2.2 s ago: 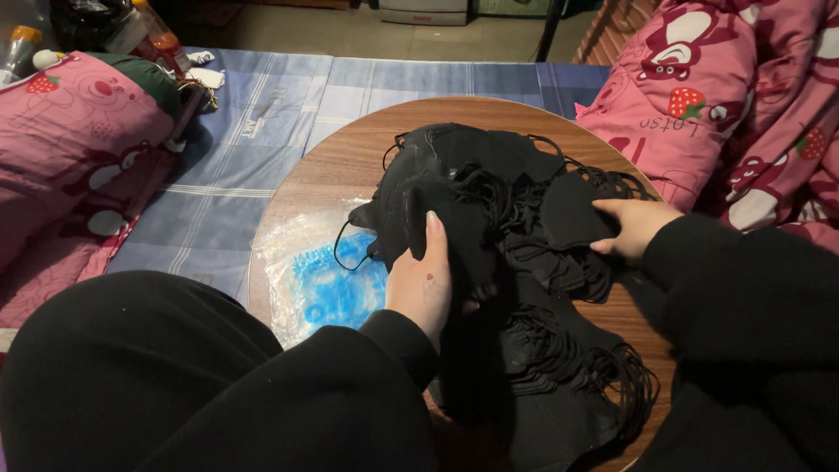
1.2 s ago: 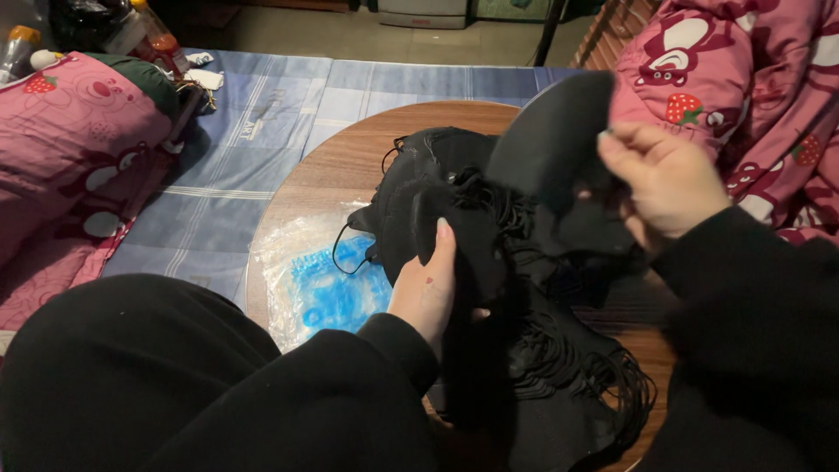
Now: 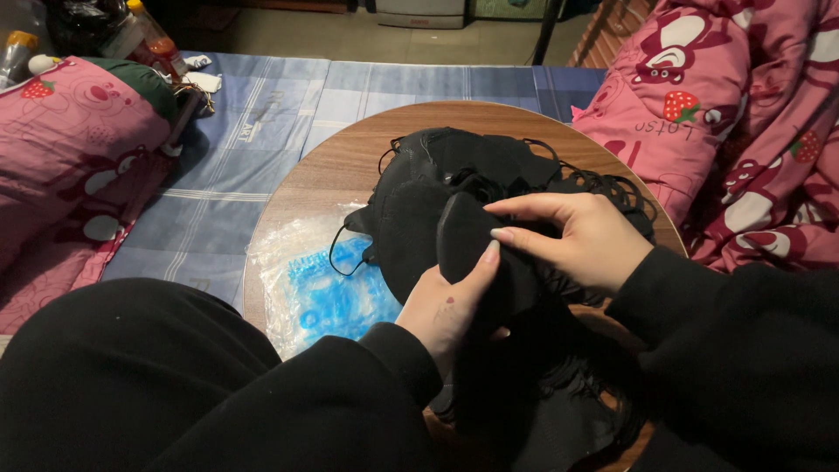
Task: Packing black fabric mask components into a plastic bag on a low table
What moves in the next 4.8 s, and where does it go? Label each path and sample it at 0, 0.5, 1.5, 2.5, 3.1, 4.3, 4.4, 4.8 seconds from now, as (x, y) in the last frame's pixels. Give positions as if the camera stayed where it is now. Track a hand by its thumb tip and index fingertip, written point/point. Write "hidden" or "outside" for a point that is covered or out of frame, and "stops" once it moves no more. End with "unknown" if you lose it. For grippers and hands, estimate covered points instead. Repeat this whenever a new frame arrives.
stack of folded black masks: (478, 256) (482, 271) (444, 247) (451, 251) (438, 239) (478, 259) (478, 255) (479, 270)
black fabric mask: hidden (591, 210) (562, 223) (587, 135) (501, 237) hidden hidden hidden
left hand: (510, 242)/(504, 275) (504, 265)/(492, 294) (450, 210)/(447, 250) (437, 226)/(459, 265) (462, 209)/(472, 253) (493, 250)/(487, 290) (494, 255)/(483, 293) (496, 270)/(484, 299)
right hand: (499, 236)/(490, 208) (488, 251)/(468, 204) (565, 242)/(556, 197) (607, 133)/(613, 117) (518, 213)/(518, 184) (495, 227)/(490, 186) (486, 234)/(478, 180) (481, 251)/(464, 224)

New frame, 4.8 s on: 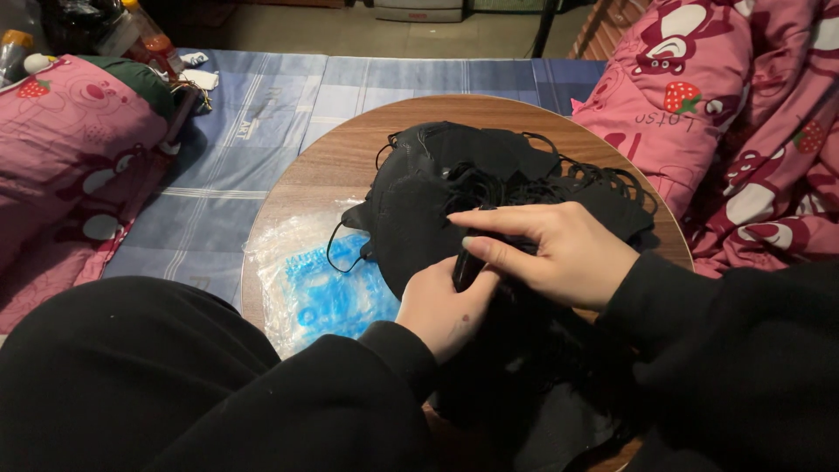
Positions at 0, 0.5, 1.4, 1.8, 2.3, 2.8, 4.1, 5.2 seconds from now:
stack of folded black masks: (477, 265) (476, 251) (451, 239) (453, 240) (457, 243) (460, 244) (489, 255) (487, 244)
black fabric mask: hidden (612, 207) (605, 217) (601, 216) (599, 222) (612, 155) (493, 249) hidden
left hand: (494, 265)/(483, 295) (484, 255)/(475, 294) (445, 218)/(456, 256) (447, 220)/(463, 260) (451, 222)/(468, 263) (452, 225)/(468, 268) (505, 231)/(505, 277) (486, 276)/(479, 278)
right hand: (479, 246)/(461, 219) (490, 245)/(478, 175) (604, 241)/(631, 204) (600, 252)/(636, 209) (600, 252)/(633, 204) (623, 164)/(641, 146) (506, 214)/(490, 195) (459, 238)/(463, 200)

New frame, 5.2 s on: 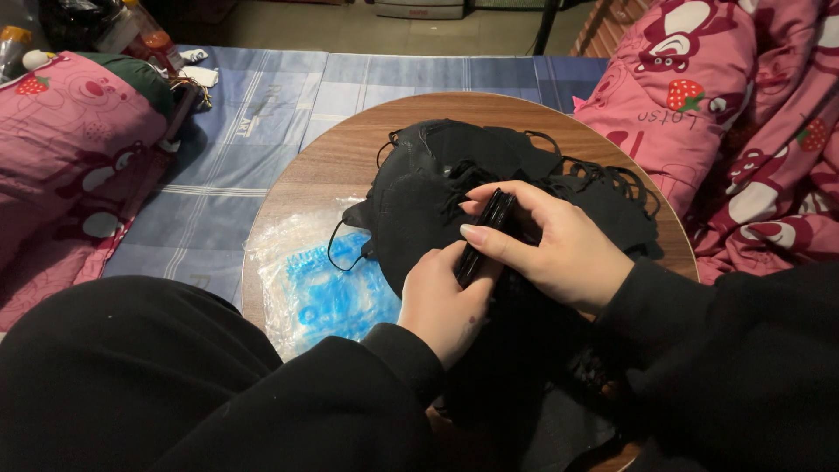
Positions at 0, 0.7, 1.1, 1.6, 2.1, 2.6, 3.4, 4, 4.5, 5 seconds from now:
stack of folded black masks: (488, 243) (488, 243) (488, 243) (492, 252) (521, 235) (528, 238) (529, 234) (520, 277) (512, 249) (503, 275)
clear plastic bag with blue print: (325, 282) (325, 282) (325, 282) (325, 282) (325, 282) (346, 276) (232, 193) (461, 202) (384, 168) (467, 210)
left hand: (487, 275)/(480, 277) (485, 276)/(479, 278) (485, 278)/(480, 279) (498, 260)/(485, 294) (376, 216)/(370, 246) (304, 245)/(270, 263) (229, 187)/(244, 197) (403, 197)/(422, 208) (324, 176)/(320, 150) (459, 258)/(471, 237)
right hand: (460, 237)/(464, 199) (460, 238)/(464, 200) (460, 237)/(463, 201) (493, 237)/(484, 215) (540, 196)/(535, 206) (548, 202)/(541, 210) (551, 200)/(533, 202) (534, 222)/(526, 231) (528, 225)/(516, 217) (521, 251)/(493, 235)

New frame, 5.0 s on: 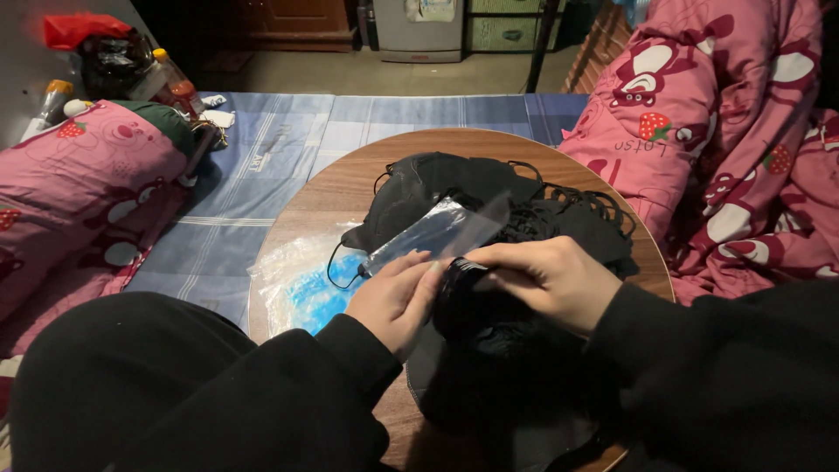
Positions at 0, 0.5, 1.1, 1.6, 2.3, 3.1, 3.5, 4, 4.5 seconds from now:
stack of folded black masks: (478, 299) (486, 300) (491, 305) (480, 300) (466, 292) (404, 218) (463, 234) (488, 278) (419, 237)
clear plastic bag with blue print: (433, 239) (424, 211) (426, 234) (449, 260) (483, 288) (409, 211) (463, 220) (469, 255) (399, 236)
left hand: (439, 283)/(451, 263) (441, 271)/(451, 225) (468, 283)/(474, 245) (511, 331)/(531, 290) (403, 259)/(397, 246) (355, 227)/(377, 236) (459, 272)/(447, 276) (470, 276)/(453, 294) (403, 212)/(382, 235)
right hand: (494, 276)/(468, 261) (488, 255)/(482, 255) (486, 242)/(482, 243) (491, 281)/(471, 271) (471, 280)/(484, 258) (534, 180)/(504, 228) (499, 211)/(499, 213) (500, 209)/(497, 225) (490, 216)/(477, 248)

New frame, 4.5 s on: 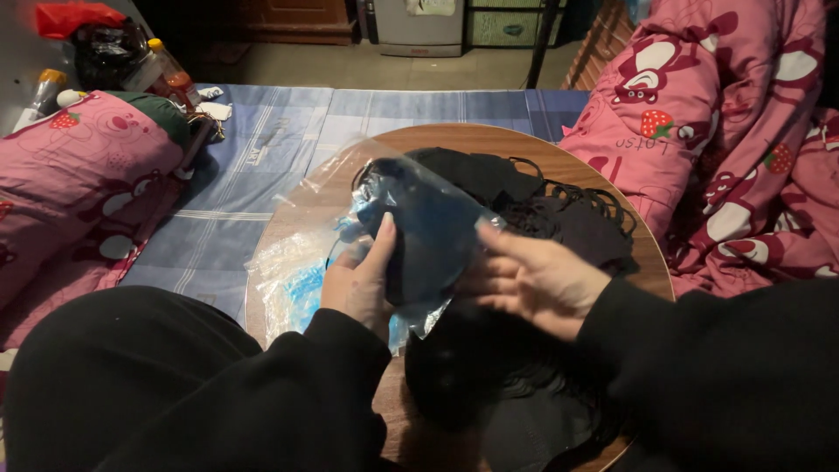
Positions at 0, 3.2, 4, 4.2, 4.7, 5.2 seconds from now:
bunch of black masks: (465, 173) (465, 173) (465, 173) (400, 193) stops
left hand: (403, 211)/(382, 234) (370, 234)/(405, 248) (386, 246)/(413, 258) (388, 247)/(416, 260) (387, 249)/(418, 260) (393, 253)/(424, 264)

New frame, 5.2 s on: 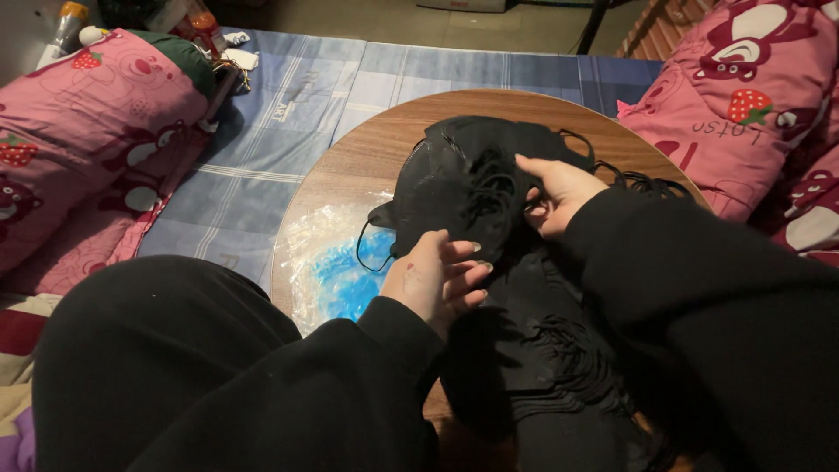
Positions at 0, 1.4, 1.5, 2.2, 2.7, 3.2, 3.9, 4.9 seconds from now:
bunch of black masks: (472, 174) outside outside (544, 238) (538, 242) stops
black fabric mask: hidden hidden hidden (545, 208) (543, 210) (543, 210) (532, 207) (588, 214)
left hand: (439, 232)/(471, 246) (432, 233)/(455, 241) (430, 233)/(452, 240) (414, 236)/(434, 252) (439, 245)/(430, 255) (450, 248)/(445, 256) (454, 248)/(453, 254) (453, 243)/(456, 250)
right hand: (512, 156)/(529, 179) outside outside (608, 240)/(624, 221) (575, 254)/(594, 222) (580, 244)/(606, 199) (555, 222)/(570, 210) (594, 223)/(615, 194)

